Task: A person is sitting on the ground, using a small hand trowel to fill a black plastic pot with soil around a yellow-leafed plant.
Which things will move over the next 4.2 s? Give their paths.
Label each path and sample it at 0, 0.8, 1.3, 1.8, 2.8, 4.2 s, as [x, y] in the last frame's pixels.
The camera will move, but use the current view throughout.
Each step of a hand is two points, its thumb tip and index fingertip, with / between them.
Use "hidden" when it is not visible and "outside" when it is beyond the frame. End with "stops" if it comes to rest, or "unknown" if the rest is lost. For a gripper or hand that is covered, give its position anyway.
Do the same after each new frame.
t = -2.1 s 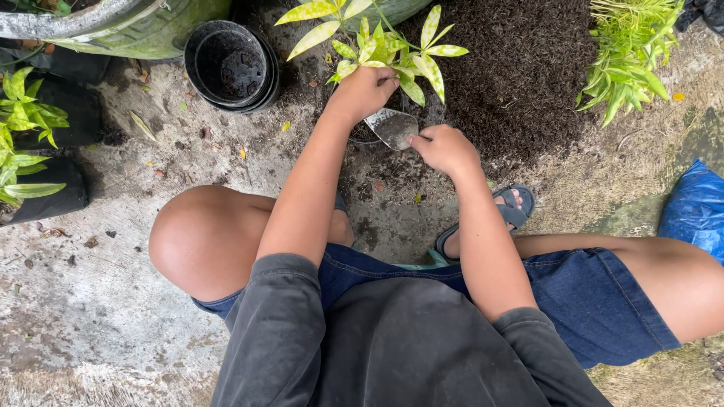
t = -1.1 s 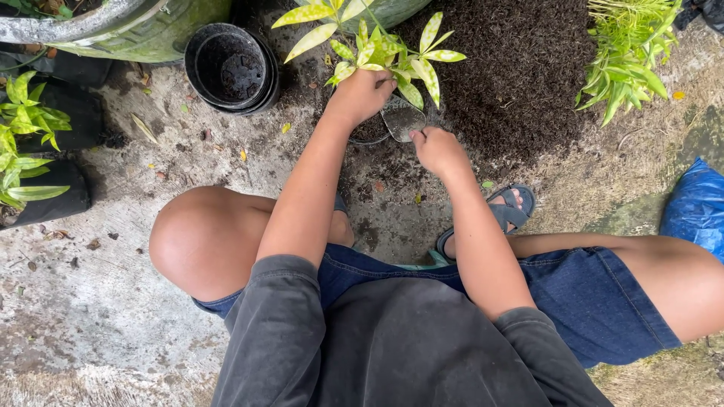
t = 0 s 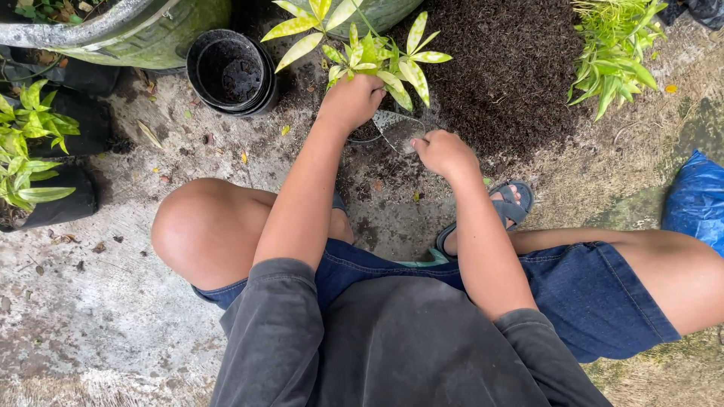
small metal hand trowel: [404, 133] [458, 147] [475, 159] [467, 138] [427, 158] [396, 135]
yellow-leafed plant: [364, 53] [353, 79] [353, 79] [353, 79] [366, 77] [370, 66]
left hand: [375, 94]/[375, 101] [413, 150]/[410, 147] [428, 167]/[425, 168] [406, 160]/[405, 151] [362, 129]/[381, 111] [372, 107]/[382, 105]
right hand: [418, 137]/[428, 155] [469, 166]/[468, 172] [475, 176]/[469, 182] [465, 150]/[461, 154] [450, 175]/[443, 173] [404, 167]/[405, 150]

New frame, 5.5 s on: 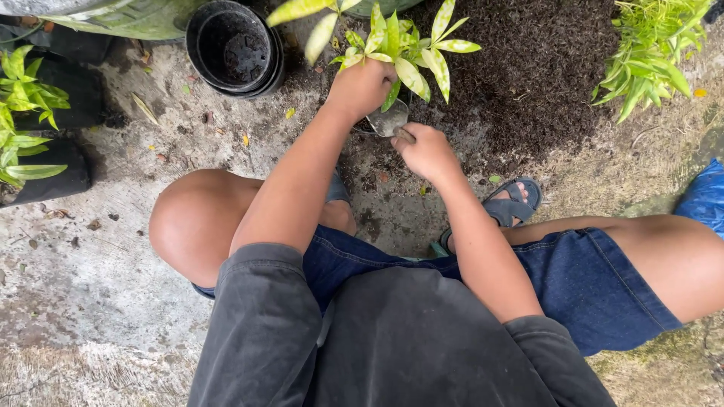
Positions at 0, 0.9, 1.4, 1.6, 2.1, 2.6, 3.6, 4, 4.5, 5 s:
small metal hand trowel: [390, 120] [390, 122] [391, 118] [385, 115] [398, 109] [399, 116] [403, 113] [464, 107] [499, 130] [504, 106]
left hand: [380, 86]/[390, 86] [384, 85]/[386, 83] [367, 96]/[373, 93] [357, 87]/[363, 85] [367, 85]/[376, 80] [367, 85]/[374, 81] [363, 81]/[362, 83] [364, 137]/[350, 119] [442, 142]/[433, 140] [418, 139]/[414, 129]
right hand: [400, 145]/[403, 144] [401, 144]/[402, 145] [400, 144]/[405, 147] [397, 137]/[402, 134] [407, 139]/[408, 132] [411, 146]/[410, 134] [414, 137]/[417, 132] [479, 136]/[484, 135] [495, 166]/[501, 158] [493, 143]/[497, 128]

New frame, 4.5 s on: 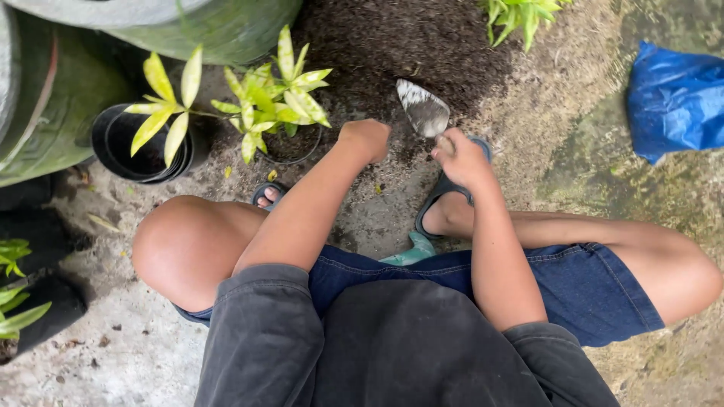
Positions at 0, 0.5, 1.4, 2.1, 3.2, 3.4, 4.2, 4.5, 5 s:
small metal hand trowel: [427, 114] [424, 88] [428, 74] [430, 78] [407, 102] [397, 107] [413, 101] [403, 116] [407, 105]
left hand: [381, 145]/[374, 145] [359, 150]/[354, 142] [340, 152]/[336, 154] [337, 150]/[333, 151] [332, 153]/[331, 155] [330, 153]/[331, 155] [311, 154]/[313, 157] [308, 155]/[313, 163] [321, 139]/[321, 147]
right hand: [436, 149]/[442, 138] [429, 127]/[427, 111] [434, 116]/[431, 101] [437, 122]/[437, 105] [418, 141]/[414, 124] [413, 145]/[408, 129] [422, 144]/[420, 127] [416, 149]/[412, 135] [417, 147]/[418, 132]

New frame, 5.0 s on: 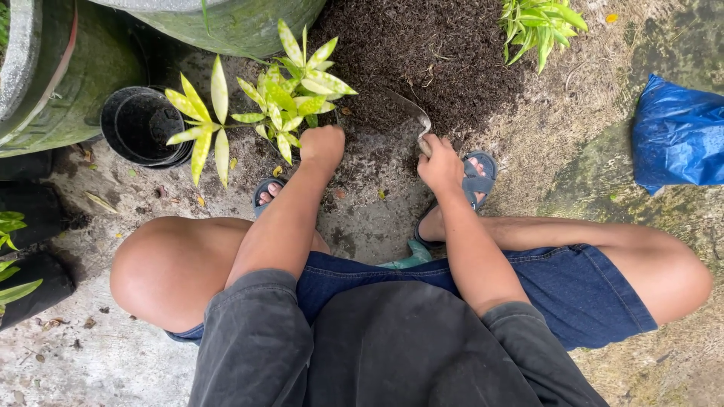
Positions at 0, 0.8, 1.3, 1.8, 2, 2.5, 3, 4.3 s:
small metal hand trowel: [416, 113] [393, 146] [395, 137] [386, 149] [369, 150] [353, 142] [348, 133] [339, 135]
black plastic pot: [303, 127] [317, 138] stops
left hand: [329, 140]/[328, 148] [296, 145]/[297, 129] [286, 130]/[308, 113] [291, 121]/[303, 118] [287, 121]/[299, 119] [284, 123]/[295, 122] [285, 125]/[296, 123] [290, 127]/[303, 121]
right hand: [423, 155]/[425, 141] [401, 171]/[406, 165] [402, 165]/[406, 159] [411, 181]/[407, 174] [394, 182]/[389, 174] [362, 182]/[362, 166] [356, 180]/[357, 159] [353, 160]/[361, 157]

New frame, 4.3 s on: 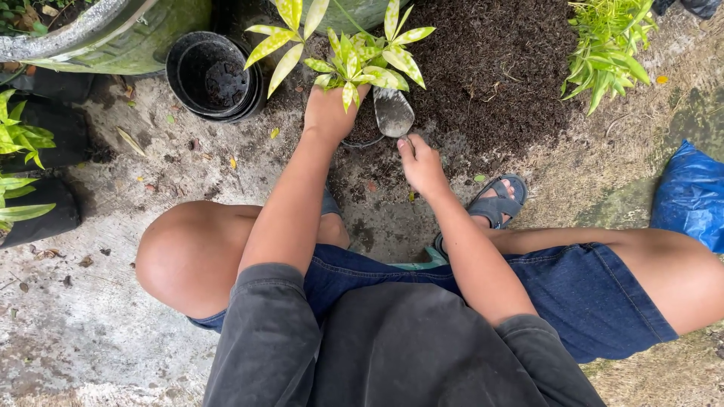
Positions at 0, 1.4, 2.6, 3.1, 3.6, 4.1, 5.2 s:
small metal hand trowel: [395, 116] [400, 123] [411, 112] [412, 111] [412, 112] [415, 113] [408, 167]
yellow-leafed plant: [353, 64] [357, 64] [353, 63] [350, 64] [351, 64] [350, 65] [346, 79]
left hand: [348, 97]/[360, 95] [348, 101]/[361, 94] [352, 99]/[359, 93] [350, 101]/[359, 92] [351, 100]/[360, 91] [351, 100]/[357, 95] [380, 166]/[379, 167]
right hand: [404, 142]/[407, 143] [410, 147]/[409, 155] [408, 150]/[415, 137] [409, 149]/[415, 137] [412, 149]/[417, 136] [412, 149]/[417, 137] [405, 189]/[406, 195]

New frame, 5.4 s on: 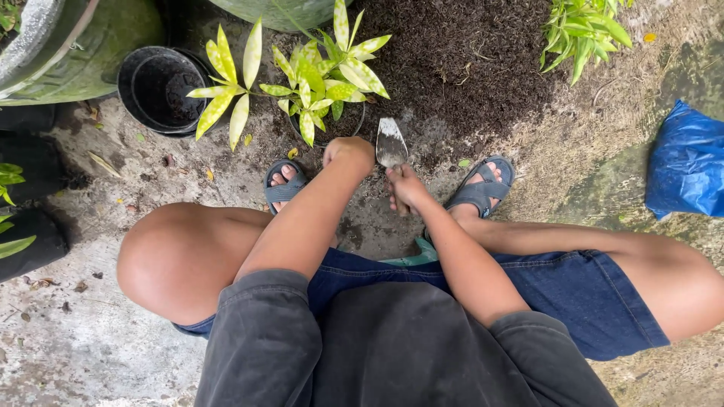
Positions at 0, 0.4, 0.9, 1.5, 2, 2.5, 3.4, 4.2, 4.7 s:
small metal hand trowel: [391, 148] [395, 121] [404, 129] [404, 128] [371, 151] [339, 156] [331, 144] stops
yellow-leafed plant: [311, 81] [312, 89] [315, 82] [312, 70] [314, 67] [318, 62] stops
left hand: [353, 167]/[351, 163] [316, 156]/[316, 154] [328, 143]/[331, 146] [311, 118]/[310, 128] [313, 106]/[316, 119] [309, 111]/[312, 108] stops
right hand: [389, 170]/[391, 174] [394, 142]/[393, 148] [406, 153]/[407, 157] [423, 157]/[421, 159] [395, 174]/[394, 174] [358, 156]/[357, 160] [349, 157]/[348, 162] [345, 160]/[350, 159] [345, 161]/[350, 162]

